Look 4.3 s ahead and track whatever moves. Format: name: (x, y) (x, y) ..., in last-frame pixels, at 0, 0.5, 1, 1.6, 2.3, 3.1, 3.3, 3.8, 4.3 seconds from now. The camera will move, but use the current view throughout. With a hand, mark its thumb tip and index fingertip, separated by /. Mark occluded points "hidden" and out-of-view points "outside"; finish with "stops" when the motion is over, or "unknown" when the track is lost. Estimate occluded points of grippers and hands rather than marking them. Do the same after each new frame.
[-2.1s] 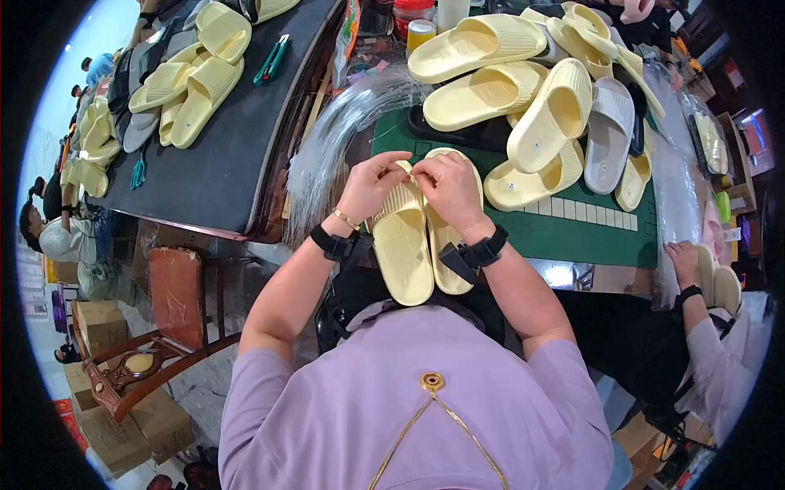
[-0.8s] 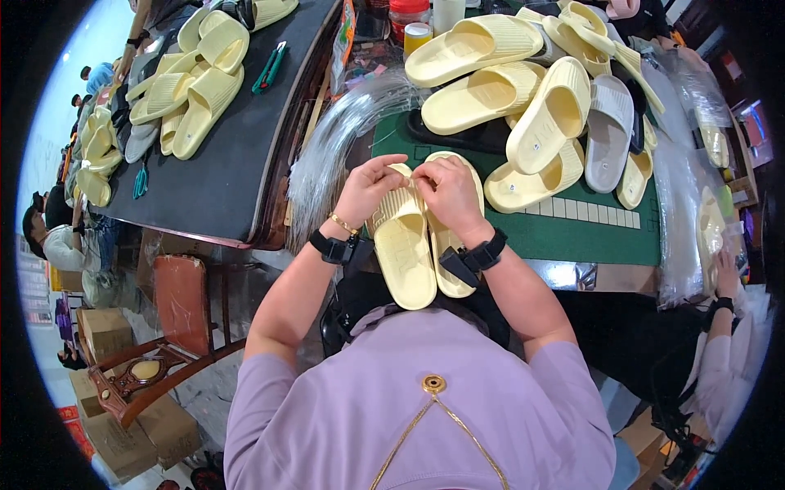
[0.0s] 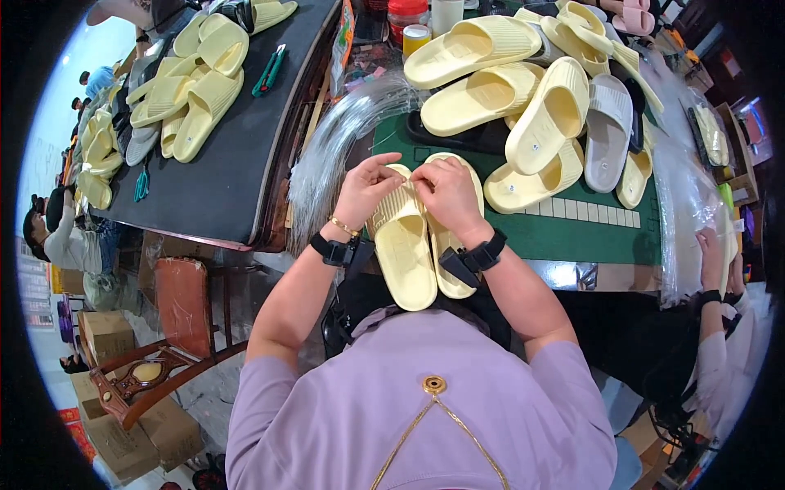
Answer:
pale yellow slipper: (402, 239) (403, 239) (403, 239) (403, 242) (401, 240) (401, 238) (401, 240) (395, 219) (569, 229)
pale yellow slipper: (451, 236) (452, 237) (452, 236) (449, 234) (456, 229) (456, 238) (457, 224) (451, 207) (606, 220)
left hand: (400, 181)/(400, 157) (400, 181)/(400, 159) (402, 182)/(403, 159) (409, 183)/(410, 159) (404, 189)/(403, 156) (388, 177)/(388, 157) (360, 189)/(366, 157) unknown
right hand: (420, 182)/(419, 180) (418, 180)/(418, 179) (415, 182)/(416, 180) (419, 183)/(422, 184) (412, 186)/(414, 186) (430, 192)/(428, 175) (426, 226)/(432, 220) (412, 214)/(433, 218) (588, 244)/(587, 251)

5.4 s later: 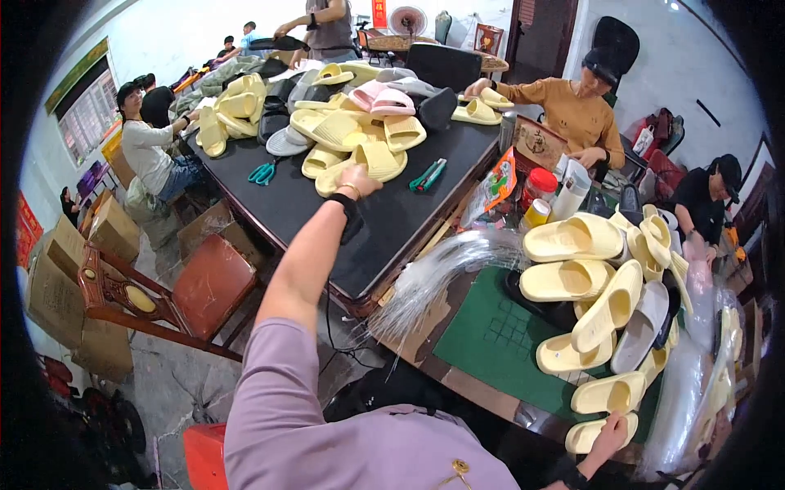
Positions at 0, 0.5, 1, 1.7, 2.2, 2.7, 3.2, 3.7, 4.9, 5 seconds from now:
pale yellow slipper: (362, 169) (355, 158) (388, 202) (429, 272) (435, 271) (459, 222) (482, 220) (537, 278) (502, 367) (502, 366)
pale yellow slipper: (404, 131) (398, 127) (421, 153) (442, 198) (439, 188) (410, 155) (401, 224) (481, 306) (464, 345) (466, 345)
pale yellow slipper: hidden hidden (346, 165) (346, 165) (348, 248) (319, 157) (304, 126) (292, 191) stops
pale yellow slipper: hidden hidden hidden (358, 201) (358, 201) (360, 188) (360, 144) (352, 167) stops
left hand: (379, 185)/(366, 172) (357, 160)/(353, 157) (397, 214)/(389, 210) (420, 284)/(420, 276) (385, 259)/(388, 213) (311, 131)/(297, 114) (293, 103)/(258, 104) (384, 192)/(373, 168) (452, 352)/(451, 316) (454, 353)/(453, 317)
right hand: (617, 414)/(609, 425) (614, 382)/(612, 383) (559, 354)/(557, 366) (431, 280)/(443, 261) (444, 275)/(459, 248) (476, 231)/(491, 196) (501, 228)/(515, 200) (558, 291)/(574, 258) (514, 376)/(535, 352) (515, 377)/(535, 353)

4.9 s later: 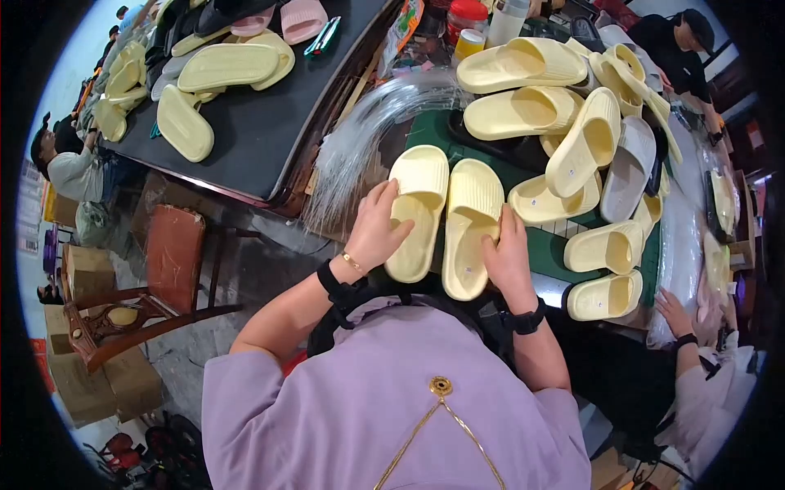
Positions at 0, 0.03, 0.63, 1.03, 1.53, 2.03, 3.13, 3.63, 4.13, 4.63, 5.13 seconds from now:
thin clear plastic tie: hidden hidden hidden hidden hidden hidden (388, 197) (432, 238) (433, 282) (426, 295) (430, 265)
left hand: (407, 223)/(393, 181) (409, 224)/(396, 182) (432, 218)/(432, 211) (435, 219)/(430, 213) (440, 215)/(440, 201) (352, 196)/(355, 195) (378, 200)/(378, 193) (408, 234)/(415, 226) (407, 282)/(416, 275) (408, 276)/(413, 272) (408, 245)/(413, 242)
right hand: (490, 236)/(507, 204) (490, 237)/(507, 204) (461, 231)/(459, 219) (477, 230)/(473, 221) (490, 230)/(490, 210) (485, 233)/(481, 221) (527, 211)/(541, 186) (452, 251)/(453, 246) (453, 299)/(454, 294) (442, 316)/(445, 313) (446, 287)/(452, 288)

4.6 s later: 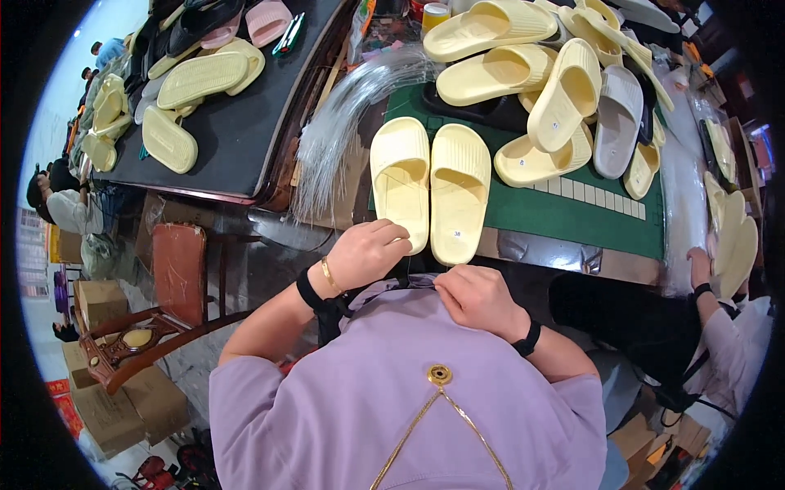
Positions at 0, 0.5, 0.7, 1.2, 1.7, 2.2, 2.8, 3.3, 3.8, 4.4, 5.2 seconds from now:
thin clear plastic tie: (421, 269) (421, 238) (425, 208) (415, 163) (426, 148) (428, 127) (424, 132) (424, 134) stops
left hand: (400, 252)/(404, 248) (397, 221)/(402, 218) (399, 204)/(407, 199) (366, 140)/(360, 127) (383, 130)/(380, 129) (398, 127)/(397, 121) (411, 137)/(410, 133) (412, 139)/(411, 135) stops
right hand: (440, 290)/(442, 285) (441, 259)/(447, 259) (445, 227)/(451, 229) (469, 189)/(467, 177) (468, 141)/(474, 139) (455, 128)/(459, 119) (436, 131)/(435, 132) (433, 134)/(434, 134) (431, 138)/(432, 138) stops

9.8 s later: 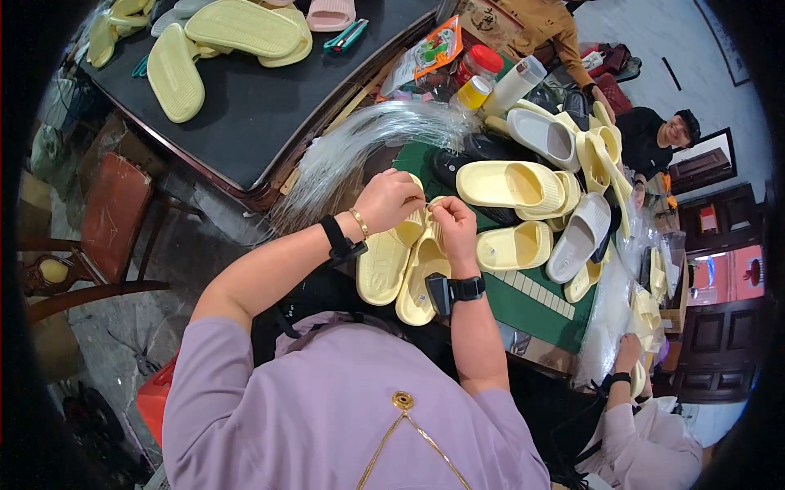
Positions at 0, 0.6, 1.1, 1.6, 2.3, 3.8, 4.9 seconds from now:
pale yellow slipper: (426, 265) (426, 265) (426, 265) (426, 265) (426, 265) (528, 314) (566, 325)
pale yellow slipper: (389, 245) (389, 245) (389, 245) (389, 245) (392, 238) (548, 244) (564, 282)
pale yellow slipper: (175, 73) (175, 73) (175, 73) (175, 73) (175, 73) (155, 64) outside
pale yellow slipper: (243, 27) (243, 27) (243, 27) (243, 27) (243, 27) (243, 27) (400, 74)
left hand: (420, 204)/(416, 201) (419, 205)/(415, 201) (418, 206)/(415, 202) (417, 205)/(415, 202) (404, 199)/(411, 179) (167, 77)/(154, 64) (275, 46)/(326, 12)
right hand: (434, 208)/(433, 210) (434, 210)/(433, 210) (430, 209)/(429, 210) (425, 211)/(424, 212) (463, 227)/(460, 223) (521, 308)/(521, 300) (571, 314)/(568, 317)

